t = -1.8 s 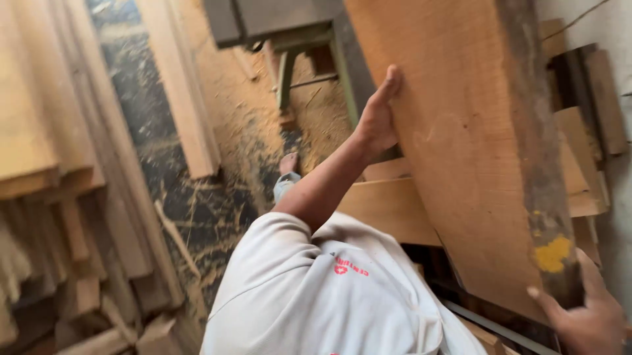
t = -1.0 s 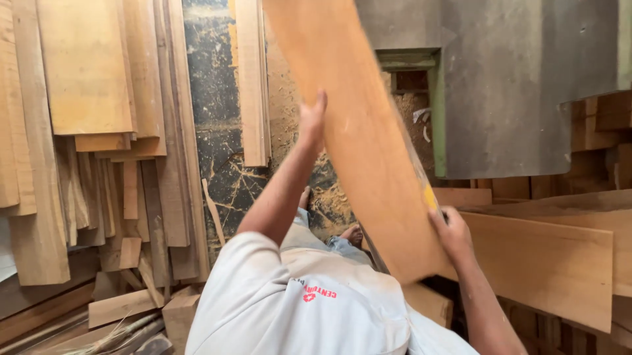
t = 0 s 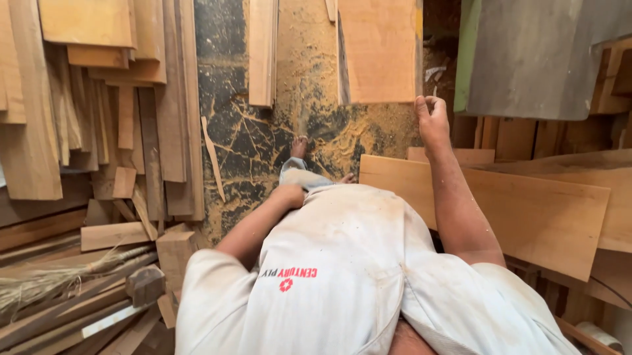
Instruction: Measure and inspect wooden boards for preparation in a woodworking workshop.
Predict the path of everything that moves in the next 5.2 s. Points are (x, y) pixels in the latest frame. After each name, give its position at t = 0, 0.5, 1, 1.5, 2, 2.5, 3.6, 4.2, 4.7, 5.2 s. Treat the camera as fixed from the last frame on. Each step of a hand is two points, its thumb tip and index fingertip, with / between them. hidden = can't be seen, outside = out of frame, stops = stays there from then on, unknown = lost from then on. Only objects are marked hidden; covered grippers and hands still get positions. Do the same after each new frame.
bark-edged plank with yellow paint mark: (378, 35) (381, 13) (381, 13) (381, 13) (381, 13) (381, 13) (386, 8) (383, 37) (392, 47) (433, 69)
white and blue tape measure with green tape: hidden hidden hidden (367, 144) (375, 98) outside hidden (310, 180) (307, 188) hidden
left hand: (307, 201)/(305, 195) (343, 190)/(334, 187) (335, 197)/(335, 195) (326, 167)/(339, 176) (397, 115)/(371, 47) outside/(288, 1) (301, 157)/(297, 161) (316, 187)/(308, 181) (316, 194)/(303, 186) (308, 178)/(302, 176)
right hand: (418, 99)/(423, 100) (419, 186)/(428, 178) (416, 186)/(425, 174) (369, 159)/(360, 141) (387, 97)/(380, 79) outside (412, 117)/(421, 105) (405, 123)/(398, 123) (410, 124)/(395, 124) (480, 191)/(464, 178)

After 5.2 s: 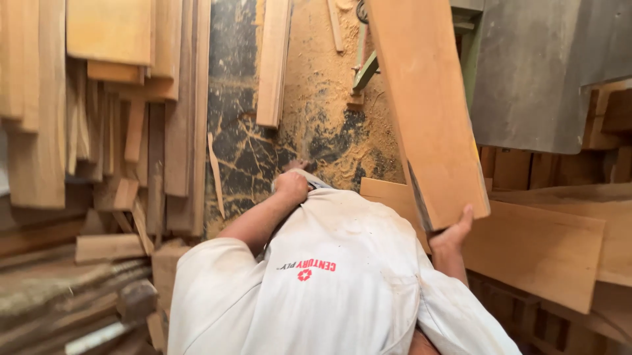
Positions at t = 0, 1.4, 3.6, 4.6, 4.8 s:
bark-edged plank with yellow paint mark: (427, 89) (396, 154) outside outside outside
left hand: (307, 188)/(300, 185) (362, 77)/(362, 86) (284, 210)/(279, 211) (258, 232)/(251, 230) (266, 252)/(262, 253)
right hand: (470, 205)/(456, 192) (443, 330)/(432, 322) outside (396, 275)/(404, 271) (400, 244)/(411, 237)

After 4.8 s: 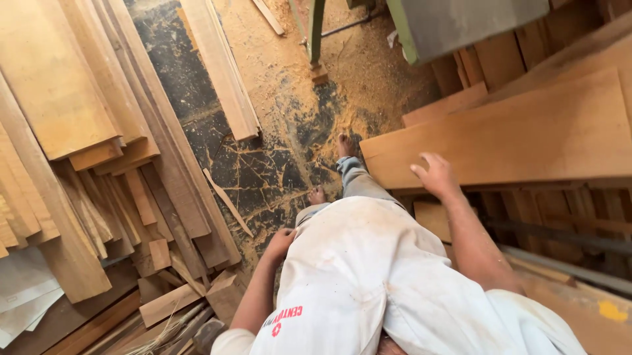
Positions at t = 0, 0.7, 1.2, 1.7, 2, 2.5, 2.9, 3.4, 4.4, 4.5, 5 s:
smooth orange-brown wooden board: hidden hidden hidden hidden hidden hidden outside (132, 1) (439, 76) (446, 86) (445, 81)
left hand: (297, 230)/(296, 232) (303, 255)/(301, 251) (294, 240)/(296, 247) (244, 144)/(241, 146) (230, 112)/(229, 112) outside outside (164, 86)/(151, 70) (436, 187)/(442, 143) (440, 188)/(453, 149) (408, 151)/(403, 145)
right hand: (413, 168)/(423, 157) (340, 35)/outside (416, 42)/(449, 11) (429, 76)/(461, 52) (425, 85)/(455, 68) (410, 92)/(440, 79) (399, 95)/(428, 83) (261, 81)/(270, 63) (459, 173)/(459, 127) (471, 175)/(482, 128) (482, 145)/(486, 114)

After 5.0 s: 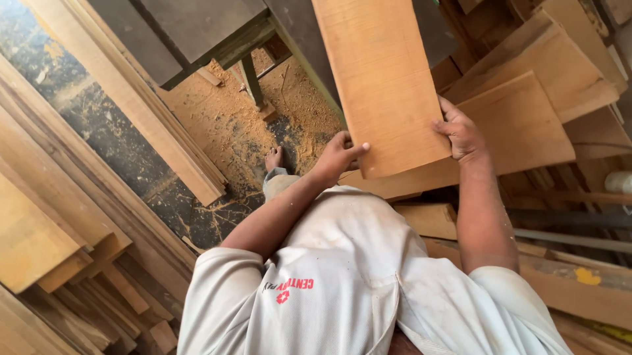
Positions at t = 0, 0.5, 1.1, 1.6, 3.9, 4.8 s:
smooth orange-brown wooden board: (383, 69) (427, 14) outside outside outside outside
left hand: (367, 142)/(362, 138) (430, 78)/(432, 59) (445, 7)/outside outside outside outside
right hand: (432, 121)/(429, 92) (438, 114)/(455, 62) (475, 50)/outside outside outside (571, 72)/(583, 31)

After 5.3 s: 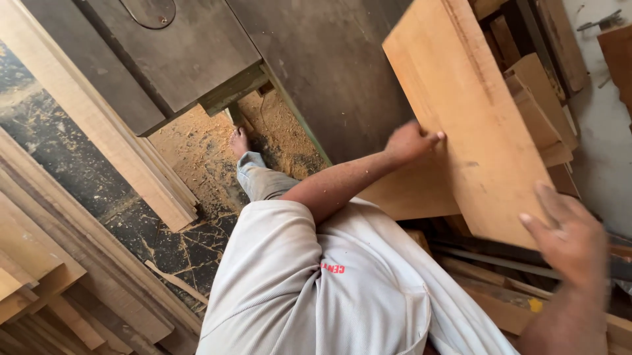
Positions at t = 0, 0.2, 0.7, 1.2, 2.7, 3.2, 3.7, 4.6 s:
smooth orange-brown wooden board: (469, 113) (440, 66) (414, 4) outside hidden hidden hidden (491, 217)
left hand: (443, 133)/(428, 140) (453, 99)/(427, 76) (440, 20)/(396, 1) outside (395, 34)/outside (380, 61)/(376, 29) (376, 62)/(374, 28) (463, 126)/(458, 131)
right hand: (520, 214)/(538, 183) (489, 161)/(506, 128) (461, 76)/(478, 23) (436, 31)/outside unknown

